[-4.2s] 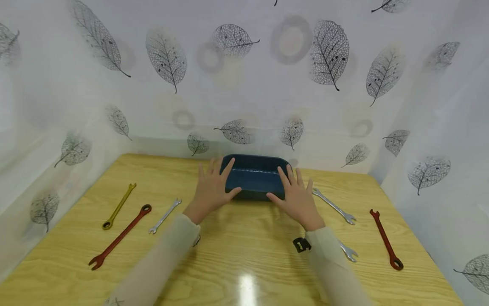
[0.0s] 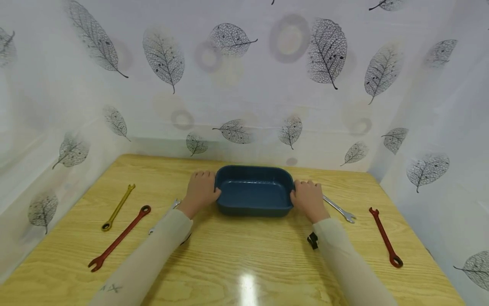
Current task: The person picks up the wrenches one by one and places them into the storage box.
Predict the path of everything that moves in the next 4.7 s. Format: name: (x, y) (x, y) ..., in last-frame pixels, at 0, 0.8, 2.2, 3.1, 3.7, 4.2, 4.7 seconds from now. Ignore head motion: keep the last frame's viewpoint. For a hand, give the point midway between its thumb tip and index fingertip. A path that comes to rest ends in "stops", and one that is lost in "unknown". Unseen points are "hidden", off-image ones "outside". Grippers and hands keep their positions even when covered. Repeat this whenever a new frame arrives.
dark blue storage box: (254, 190) (254, 198) (252, 214) stops
left hand: (214, 183) (212, 192) (208, 205) (225, 183) (226, 184) (223, 184) (219, 185)
right hand: (295, 190) (296, 200) (298, 213) stops

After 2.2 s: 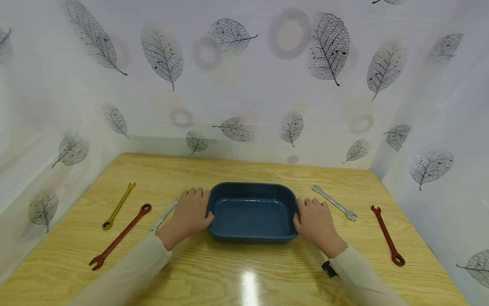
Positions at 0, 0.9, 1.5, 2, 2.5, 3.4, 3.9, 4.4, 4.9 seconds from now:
left hand: (208, 204) (226, 182) (226, 182) (223, 183) stops
right hand: (299, 212) (298, 210) (298, 211) (298, 211) (298, 211) (312, 204) (338, 202) (362, 202) (380, 209)

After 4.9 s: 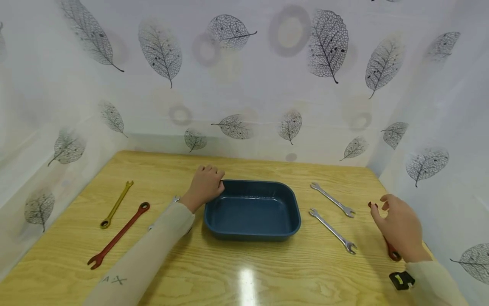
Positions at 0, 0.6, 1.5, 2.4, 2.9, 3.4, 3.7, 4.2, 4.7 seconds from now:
shorter red wrench: (387, 240) (387, 240) (387, 240) (382, 230) stops
right hand: (378, 206) (387, 214) (388, 223) (381, 227) stops

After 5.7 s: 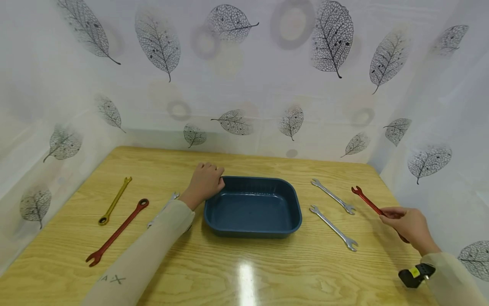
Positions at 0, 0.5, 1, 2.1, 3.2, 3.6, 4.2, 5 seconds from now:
shorter red wrench: (380, 213) (370, 199) (351, 189) (297, 169) (260, 178) (257, 184) (254, 188) (249, 192)
right hand: (381, 215) (373, 202) (353, 193) (301, 174) (265, 181) (261, 186) (258, 190) (249, 192)

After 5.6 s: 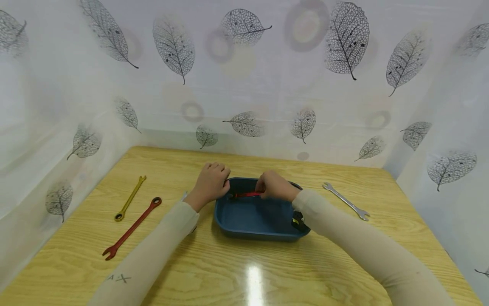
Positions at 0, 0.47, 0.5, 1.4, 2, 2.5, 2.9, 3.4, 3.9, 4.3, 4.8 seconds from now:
right hand: (258, 195) (257, 197) (257, 197) (259, 199) (258, 198) (257, 199) (257, 199) (256, 199) (258, 192) (259, 185) (267, 184)

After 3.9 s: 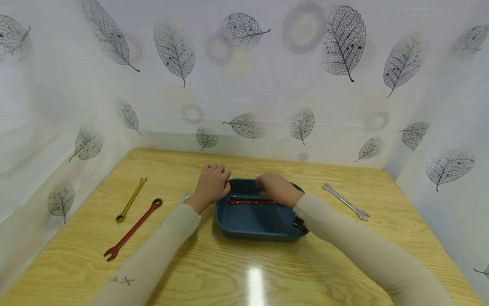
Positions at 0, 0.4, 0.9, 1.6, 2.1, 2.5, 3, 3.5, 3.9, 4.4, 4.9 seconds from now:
right hand: (258, 193) (259, 185) (266, 184) (300, 180) (327, 180) (338, 180) (346, 182) (350, 185) (351, 188) (351, 192) (350, 196)

